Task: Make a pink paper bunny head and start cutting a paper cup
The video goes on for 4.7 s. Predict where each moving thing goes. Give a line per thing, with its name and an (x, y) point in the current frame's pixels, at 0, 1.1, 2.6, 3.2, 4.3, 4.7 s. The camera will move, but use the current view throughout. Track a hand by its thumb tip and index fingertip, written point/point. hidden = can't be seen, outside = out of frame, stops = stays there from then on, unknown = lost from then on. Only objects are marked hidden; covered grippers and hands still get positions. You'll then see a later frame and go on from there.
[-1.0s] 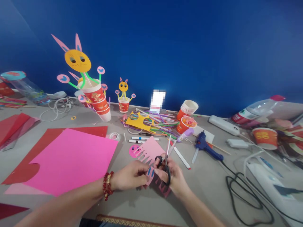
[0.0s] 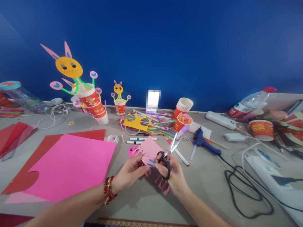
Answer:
black-handled scissors: (168, 157) (149, 170) stops
pink paper ear with blue center: (150, 163) (138, 152) stops
left hand: (149, 164)/(150, 166) (140, 152)/(140, 157) (140, 153)/(138, 158) stops
right hand: (154, 164)/(158, 160) (147, 178)/(153, 180) (146, 179)/(155, 178) (145, 178)/(155, 178) (146, 178)/(154, 180) (146, 177)/(153, 180)

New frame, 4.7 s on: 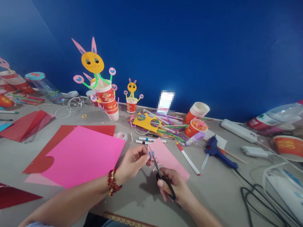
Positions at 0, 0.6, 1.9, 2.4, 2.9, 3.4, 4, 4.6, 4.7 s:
pink paper ear with blue center: (151, 154) (152, 155) (152, 157) (152, 157) (152, 158) (152, 159) stops

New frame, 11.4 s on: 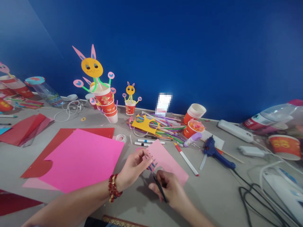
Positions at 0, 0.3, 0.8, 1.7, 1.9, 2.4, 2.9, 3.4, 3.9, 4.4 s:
black-handled scissors: (156, 180) (155, 180) (156, 182) (198, 163) (195, 162) (192, 161) (185, 165) (194, 161) (176, 163) (173, 165)
pink paper ear with blue center: (152, 165) (151, 165) (144, 149) (178, 169) (175, 168) (174, 165) (171, 165) (170, 157) (164, 144) (163, 144)
left hand: (154, 157)/(152, 162) (155, 157)/(151, 162) (145, 144)/(141, 148) (173, 168)/(174, 167) (177, 168)/(172, 164) (169, 167)/(171, 167) (167, 166)/(168, 167) (172, 160)/(172, 162) (169, 147)/(168, 147) (167, 148)/(167, 148)
right hand: (147, 186)/(162, 186) (145, 185)/(161, 186) (148, 197)/(165, 190) (181, 167)/(184, 159) (179, 166)/(181, 159) (174, 166)/(179, 159) (171, 169)/(175, 161) (176, 161)/(181, 157) (171, 166)/(172, 170) (169, 169)/(171, 172)

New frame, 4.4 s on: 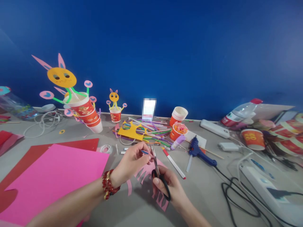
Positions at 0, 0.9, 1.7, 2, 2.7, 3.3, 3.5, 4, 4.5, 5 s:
black-handled scissors: (158, 173) (160, 172) (169, 168) (164, 170) (158, 177) (157, 177) (157, 177) (168, 170) (169, 167) (161, 172)
pink paper ear with blue center: (146, 153) (146, 152) (158, 164) (157, 163) (148, 163) (146, 165) (146, 164) (156, 167) (156, 168) (150, 172)
small pink paper strip: (129, 187) (129, 187) (129, 187) (129, 187) (129, 187) (129, 187) (129, 187) (129, 187) (129, 187) (127, 194)
left hand: (151, 157)/(150, 157) (151, 157)/(151, 156) (158, 166)/(156, 167) (157, 165)/(154, 165) (145, 165)/(149, 163) (144, 167)/(148, 166) (143, 167)/(147, 167) (155, 166)/(153, 165) (141, 181)/(143, 179) (128, 186)/(128, 189)
right hand: (153, 179)/(157, 181) (153, 177)/(160, 181) (156, 174)/(158, 176) (152, 180)/(156, 176) (155, 185)/(159, 187) (153, 186)/(160, 188) (152, 186)/(162, 186) (155, 180)/(158, 170) (154, 177)/(160, 171) (149, 183)/(155, 176)

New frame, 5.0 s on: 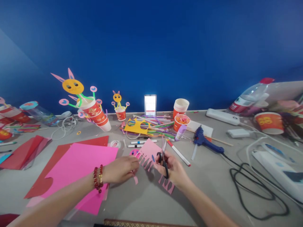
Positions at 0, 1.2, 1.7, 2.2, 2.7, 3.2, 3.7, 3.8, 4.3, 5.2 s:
black-handled scissors: (163, 158) (171, 154) (171, 152) (162, 161) (170, 152) (169, 151) (167, 156) (166, 157) (166, 158) (172, 150)
pink paper ear with blue center: (153, 158) (160, 155) (161, 154) (158, 158) (159, 156) (156, 156) (157, 161) (157, 162) (158, 163) (158, 159)
small pink paper strip: (135, 178) (158, 164) (156, 156) (155, 159) (155, 158) (153, 155) (156, 163) stops
left hand: (136, 172)/(136, 175) (151, 162)/(157, 163) (155, 154)/(152, 160) (154, 154)/(154, 159) (156, 154)/(152, 158) (154, 150)/(151, 156) (158, 159)/(154, 163) (157, 159)/(153, 165) (158, 157)/(156, 167) (159, 160)/(154, 165)
right hand: (152, 167)/(158, 162) (159, 163)/(164, 158) (157, 160)/(163, 156) (155, 169)/(158, 163) (159, 158)/(163, 154) (157, 156)/(163, 153) (160, 159)/(163, 157) (160, 159)/(162, 158) (160, 161)/(164, 157) (160, 155)/(163, 150)

